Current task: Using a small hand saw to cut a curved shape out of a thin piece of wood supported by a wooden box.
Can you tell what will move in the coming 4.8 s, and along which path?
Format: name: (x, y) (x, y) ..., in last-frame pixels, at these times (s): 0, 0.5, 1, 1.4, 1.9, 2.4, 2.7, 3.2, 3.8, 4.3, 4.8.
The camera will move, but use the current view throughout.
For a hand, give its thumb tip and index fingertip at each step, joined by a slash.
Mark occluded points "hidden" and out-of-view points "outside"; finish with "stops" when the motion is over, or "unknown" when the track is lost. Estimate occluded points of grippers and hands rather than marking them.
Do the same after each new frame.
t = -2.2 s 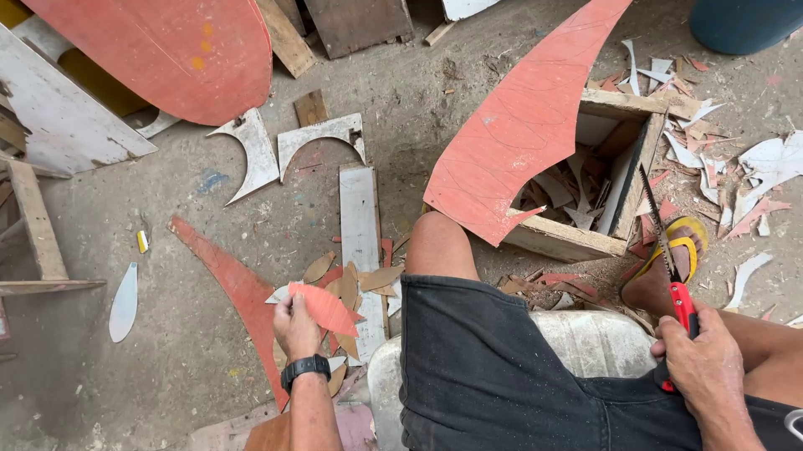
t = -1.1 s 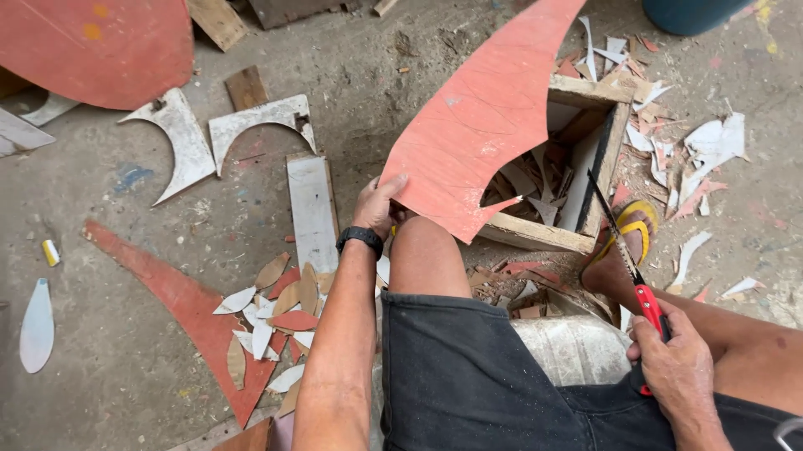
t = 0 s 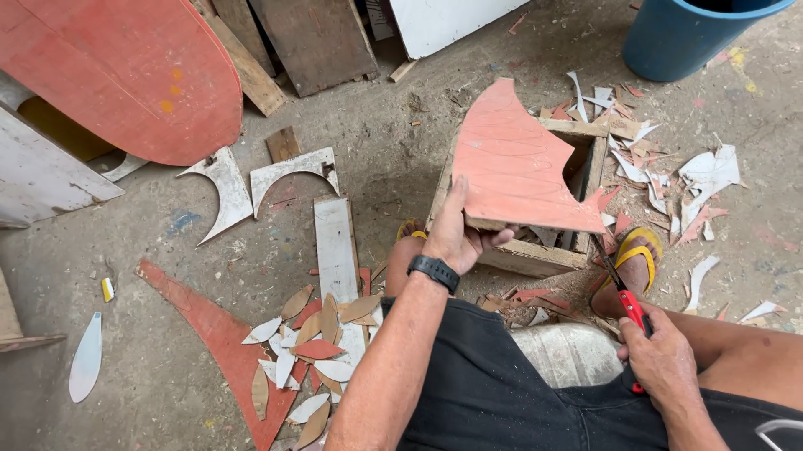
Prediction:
red plywood sheet with traced leaf outlines: (512, 160) (523, 184) (533, 182) (541, 175) (520, 168) (523, 181) (537, 175) (493, 191) (479, 193) (486, 193) (490, 184)
small hand saw with red and black handle: (625, 296) (628, 298) (627, 297) (625, 292) (609, 289) (590, 298) (619, 308) (637, 293) (656, 245) (653, 256) (625, 260)
left hand: (462, 178)/(497, 186) (484, 213)/(524, 231) (471, 218)/(518, 222) (486, 216)/(532, 222) (522, 229)/(526, 256) (549, 255)/(547, 267) (521, 231)/(529, 243) (517, 233)/(518, 228) (529, 221)/(541, 238) (534, 228)/(559, 259) (479, 197)/(473, 199)
right hand: (628, 317)/(628, 301) (629, 318)/(631, 304) (629, 317)/(628, 304) (625, 310)/(630, 290) (615, 289)/(603, 271) (582, 259)/(583, 259) (611, 275)/(613, 275) (627, 253)/(625, 236) (644, 273)/(672, 246) (645, 286)/(667, 258) (623, 289)/(638, 261)

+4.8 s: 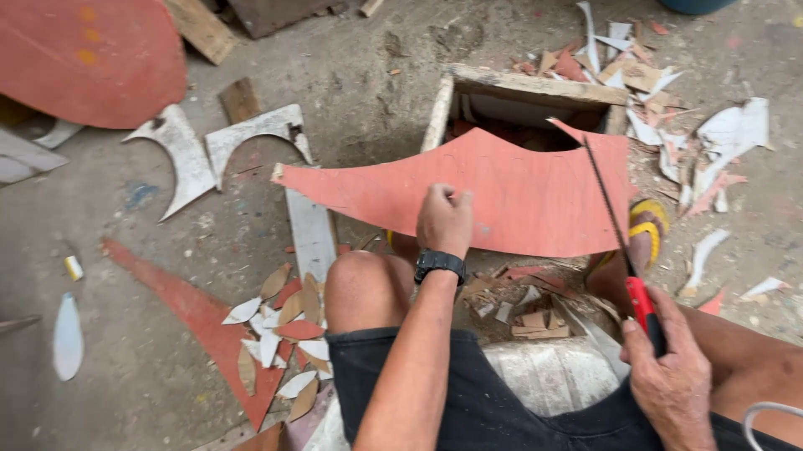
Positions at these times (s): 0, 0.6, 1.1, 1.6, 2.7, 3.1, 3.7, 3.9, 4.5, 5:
red plywood sheet with traced leaf outlines: (477, 190) (478, 193) (424, 125) hidden (429, 187) stops
small hand saw with red and black handle: (635, 284) (622, 279) (672, 278) (727, 294) (615, 275) (598, 270) (603, 280) (612, 273) (601, 283) (599, 281)
left hand: (465, 195)/(458, 194) (422, 221)/(428, 239) (377, 165)/(386, 164) unknown
right hand: (630, 322)/(650, 286) (619, 317)/(634, 282) (656, 315)/(682, 286) (695, 321)/(737, 301) (615, 312)/(631, 282) (603, 310)/(616, 273) (605, 326)/(620, 284) (616, 334)/(633, 278) (608, 333)/(622, 293) (611, 329)/(623, 289)

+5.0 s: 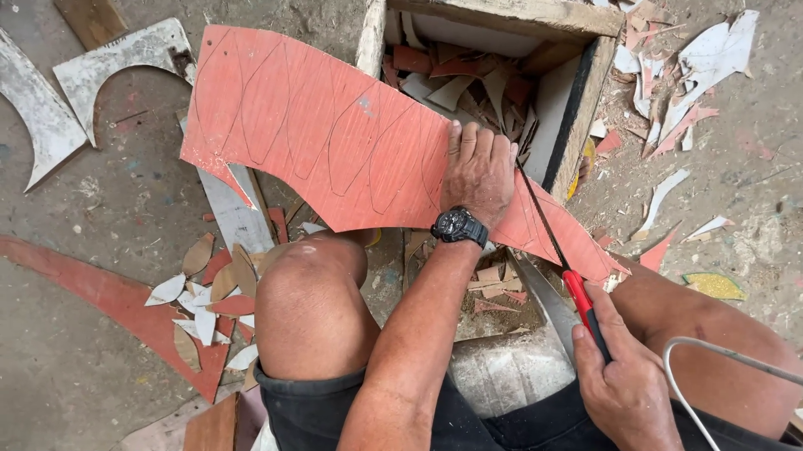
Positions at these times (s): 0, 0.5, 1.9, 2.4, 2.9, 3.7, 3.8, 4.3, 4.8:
small hand saw with red and black handle: (570, 276) (554, 251) (565, 273) (573, 297) (560, 258) (574, 296) (546, 233) (531, 208) (532, 205)
right hand: (580, 336)/(596, 285) (559, 301)/(571, 257) (565, 317)/(577, 266) (578, 350)/(592, 296) (564, 312)/(573, 262) (577, 337)/(584, 287) (550, 282)/(559, 237) (529, 246)/(545, 198) (532, 241)/(543, 199)

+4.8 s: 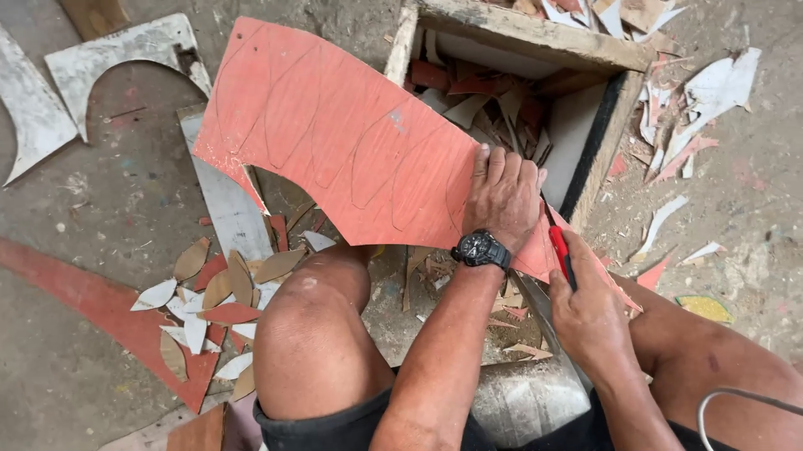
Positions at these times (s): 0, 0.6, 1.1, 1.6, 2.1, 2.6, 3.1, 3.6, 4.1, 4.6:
small hand saw with red and black handle: (556, 234) (584, 302) (601, 345) (600, 323) (605, 347) (564, 253) (595, 329) (560, 257) (555, 239) (565, 272)
right hand: (557, 271)/(567, 228) (591, 357)/(599, 304) (608, 396)/(617, 343) (606, 371)/(609, 323) (612, 394)/(621, 339) (568, 297)/(575, 251) (601, 387)/(607, 326) (567, 306)/(576, 260) (560, 279)/(561, 237) (575, 322)/(581, 278)

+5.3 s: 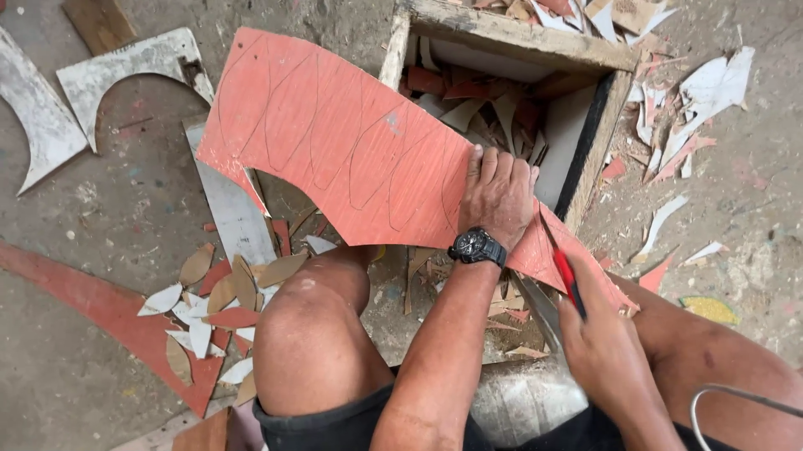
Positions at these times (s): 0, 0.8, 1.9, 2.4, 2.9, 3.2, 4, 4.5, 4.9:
small hand saw with red and black handle: (558, 257) (548, 236) (551, 246) (606, 348) (578, 296) (555, 247) (554, 257) (592, 322) (548, 245)
right hand: (565, 302)/(568, 255) (549, 276)/(562, 230) (556, 283)/(565, 238) (615, 398)/(618, 347) (586, 342)/(588, 297) (566, 296)/(566, 255) (562, 302)/(571, 257) (598, 375)/(605, 320) (554, 282)/(561, 240)

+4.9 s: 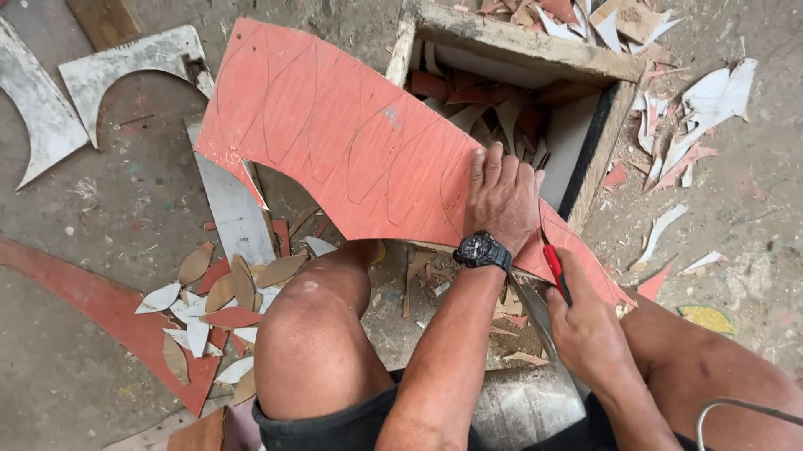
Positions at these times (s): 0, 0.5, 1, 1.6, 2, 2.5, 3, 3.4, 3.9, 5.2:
small hand saw with red and black handle: (550, 253) (578, 313) (587, 341) (551, 254) (566, 283) (554, 259) (574, 300) (551, 252) (591, 318) (567, 282)
right hand: (554, 290)/(562, 249) (586, 359)/(590, 312) (593, 391)/(601, 333) (555, 295)/(562, 252) (573, 330)/(574, 283) (557, 295)/(560, 254) (584, 353)/(585, 305) (553, 289)/(560, 247) (603, 374)/(606, 317) (573, 329)/(579, 279)

